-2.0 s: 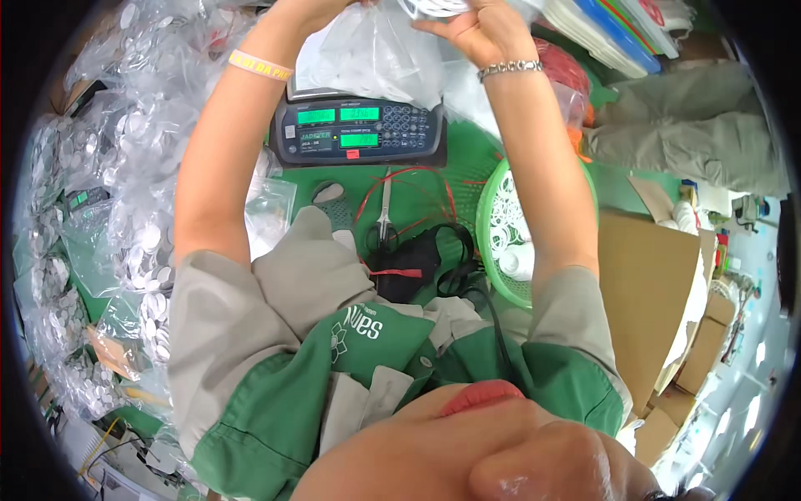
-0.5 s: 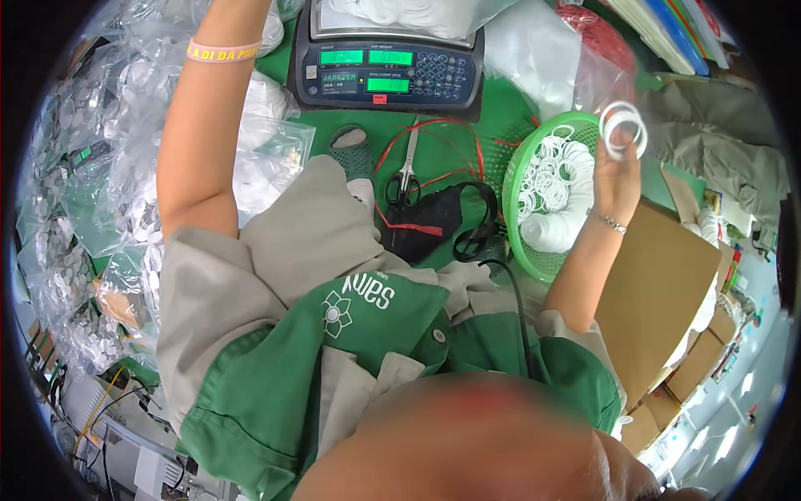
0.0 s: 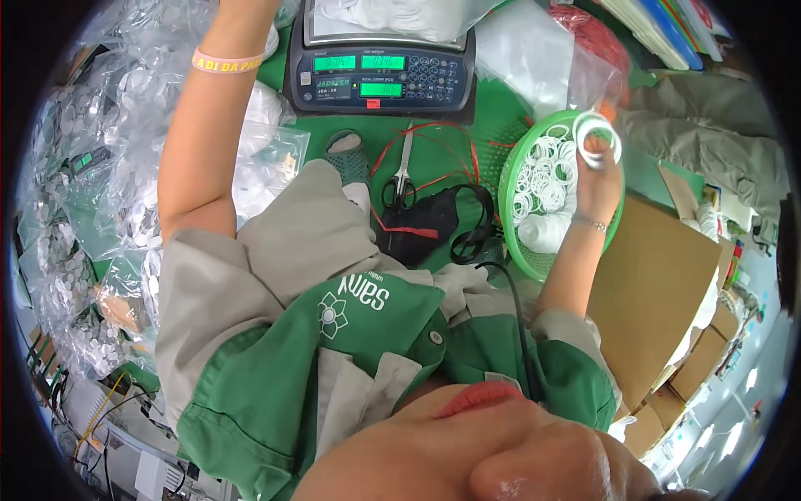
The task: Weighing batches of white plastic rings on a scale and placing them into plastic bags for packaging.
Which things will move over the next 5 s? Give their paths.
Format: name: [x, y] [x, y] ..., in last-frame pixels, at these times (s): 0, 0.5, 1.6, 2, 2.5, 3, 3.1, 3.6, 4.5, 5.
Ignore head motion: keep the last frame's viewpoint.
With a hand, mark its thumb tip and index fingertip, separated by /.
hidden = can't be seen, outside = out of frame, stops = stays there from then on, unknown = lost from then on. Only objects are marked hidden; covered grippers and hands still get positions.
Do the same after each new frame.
clear plastic bag of white rings: [390, 16] [396, 2] [396, 2] [396, 2] [396, 2] [391, 1] outside [387, 14] [391, 26] [403, 4]
handful of white rings: hidden hidden hidden [554, 189] [579, 191] outside outside outside hidden hidden
right hand: [612, 146]/[602, 136] outside [531, 187]/[553, 196] [553, 189]/[570, 189] [576, 193]/[585, 187] outside outside [622, 6]/outside [557, 194]/[555, 194] [570, 6]/outside

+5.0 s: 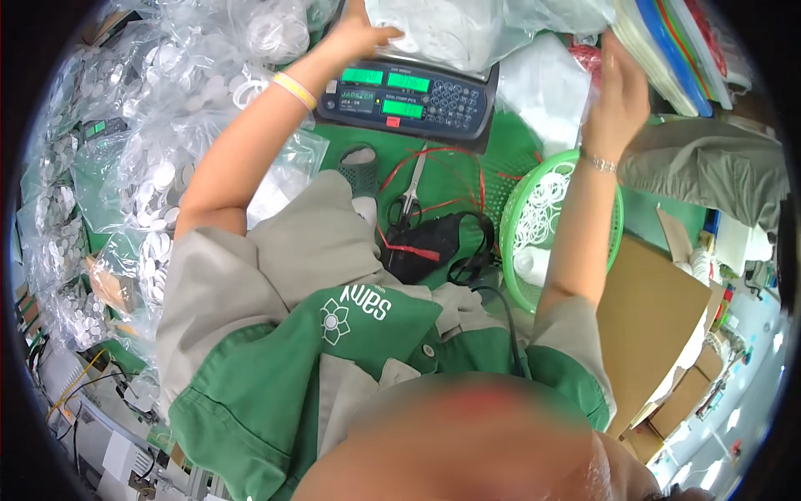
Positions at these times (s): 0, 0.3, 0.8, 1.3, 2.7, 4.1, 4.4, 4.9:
clear plastic bag of white rings: [441, 28] [436, 18] [436, 18] [436, 18] [450, 46] hidden [232, 209] [274, 181]
few white rings: hidden hidden outside [557, 14] hidden hidden hidden hidden
left hand: [389, 30]/[371, 11] [453, 99]/[441, 74] [459, 86]/[459, 79] [471, 127]/[473, 122] outside unknown
right hand: [598, 55]/[600, 41] [443, 30]/[440, 1] outside outside [535, 239]/[540, 233] [521, 230]/[521, 231] [521, 233]/[521, 234] [566, 207]/[565, 207]

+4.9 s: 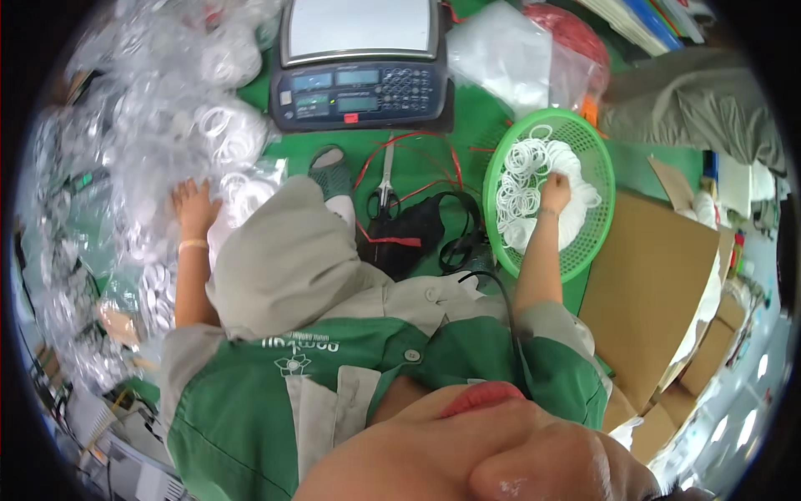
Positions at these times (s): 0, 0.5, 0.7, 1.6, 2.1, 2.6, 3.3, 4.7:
clear plastic bag: [519, 60] [519, 60] [519, 59] [690, 102] [663, 251] [539, 210] [600, 255] [517, 190]
stack of white rings: hidden hidden hidden [534, 239] [534, 239] hidden hidden [552, 238]
left hand: [214, 202]/[201, 181] [274, 138]/[267, 120] [280, 135]/[277, 115] [419, 74]/[422, 54] [491, 79]/[487, 55] [471, 112]/[462, 102] [503, 126]/[537, 140] [471, 82]/[516, 54]
right hand: [548, 170]/[547, 170] [506, 89]/[511, 88] [558, 77]/[563, 72] unknown

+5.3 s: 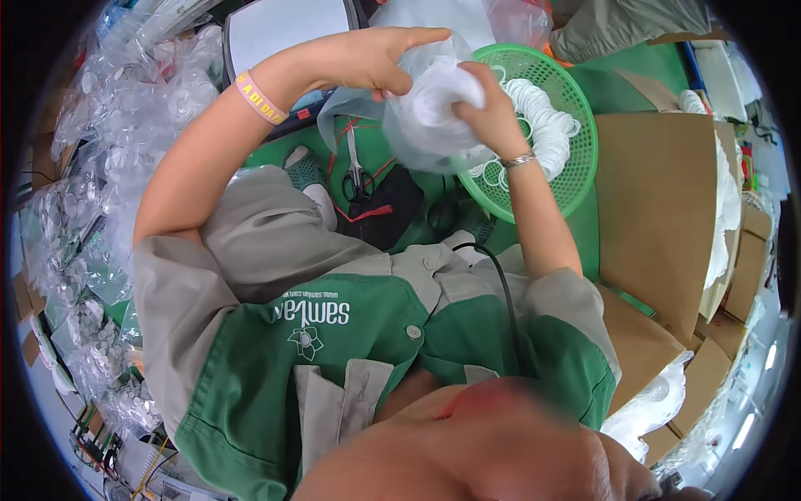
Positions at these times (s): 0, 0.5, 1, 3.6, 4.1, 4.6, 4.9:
clear plastic bag: [419, 110] [432, 100] [428, 90] [243, 24] [234, 28] [224, 32] [224, 32]
stack of white rings: [444, 98] [420, 125] [417, 119] hidden hidden hidden hidden
left hand: [398, 86]/[447, 39] [370, 73]/[419, 31] [354, 61]/[406, 41] unknown
right hand: [456, 106]/[455, 69] [548, 106]/[549, 100] [542, 173]/[550, 160] unknown

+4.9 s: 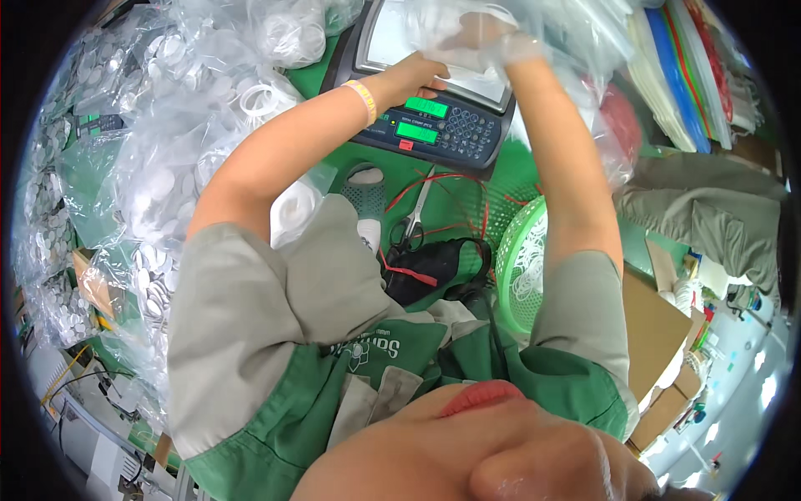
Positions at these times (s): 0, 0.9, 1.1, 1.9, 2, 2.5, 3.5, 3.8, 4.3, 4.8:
thick stack of white rings: hidden [650, 72] [522, 164] [472, 211] [467, 205] [445, 97] [516, 122] [502, 191] [459, 230] [465, 223]
short stack of white rings: hidden hidden hidden hidden hidden hidden [620, 33] [539, 164] hidden hidden
left hand: [448, 70]/[445, 66] [523, 162]/[523, 120] [520, 195]/[509, 142] [471, 211]/[481, 198] [465, 199]/[476, 189] [439, 86]/[455, 78] [511, 102]/[537, 89] [499, 179]/[512, 140] [460, 221]/[470, 214] [467, 214]/[472, 207]
right hand: [460, 15]/[469, 10] [659, 71]/[650, 55] [541, 170]/[543, 154] [514, 210]/[501, 206] [540, 176]/[527, 174] [465, 6]/outside [638, 30]/[631, 19] [531, 178]/[534, 157] [487, 229]/[483, 225] [501, 219]/[494, 221]

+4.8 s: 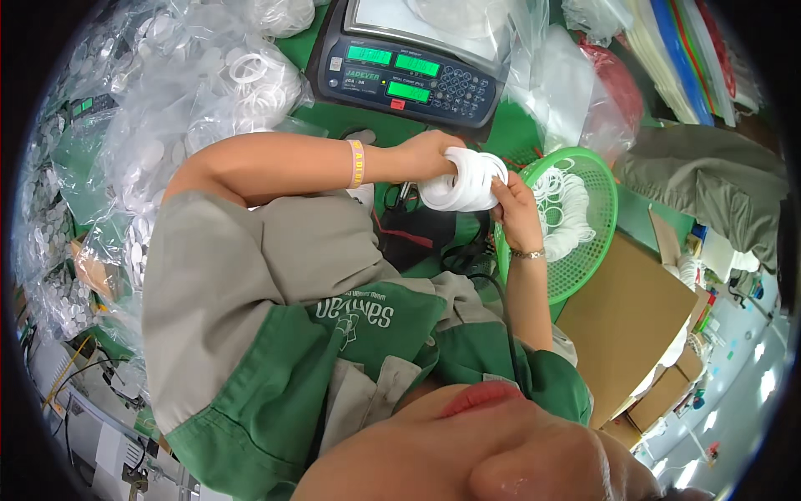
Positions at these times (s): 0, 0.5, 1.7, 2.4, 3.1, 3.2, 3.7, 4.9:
clear plastic bag: [466, 18] [466, 18] [466, 18] [466, 18] [466, 18] [466, 18] [466, 18] [471, 44]
thick stack of white rings: [458, 180] [439, 71] [446, 185] [446, 174] [436, 153] [436, 153] [438, 158] [552, 248]
fan of several white rings: hidden hidden hidden [480, 178] [497, 109] [499, 90] outside hidden
left hand: [460, 171]/[465, 165] [436, 64]/[440, 48] [444, 178]/[455, 171] [442, 169]/[452, 163] [431, 145]/[439, 138] [429, 145]/[438, 138] [437, 148]/[444, 140] [402, 12]/[335, 20]
right hand: [495, 175]/[489, 178] [511, 9]/[510, 15] [482, 178]/[474, 188] [494, 175]/[485, 181] [512, 116]/[513, 118] [513, 96]/[514, 98] outside [552, 247]/[551, 244]

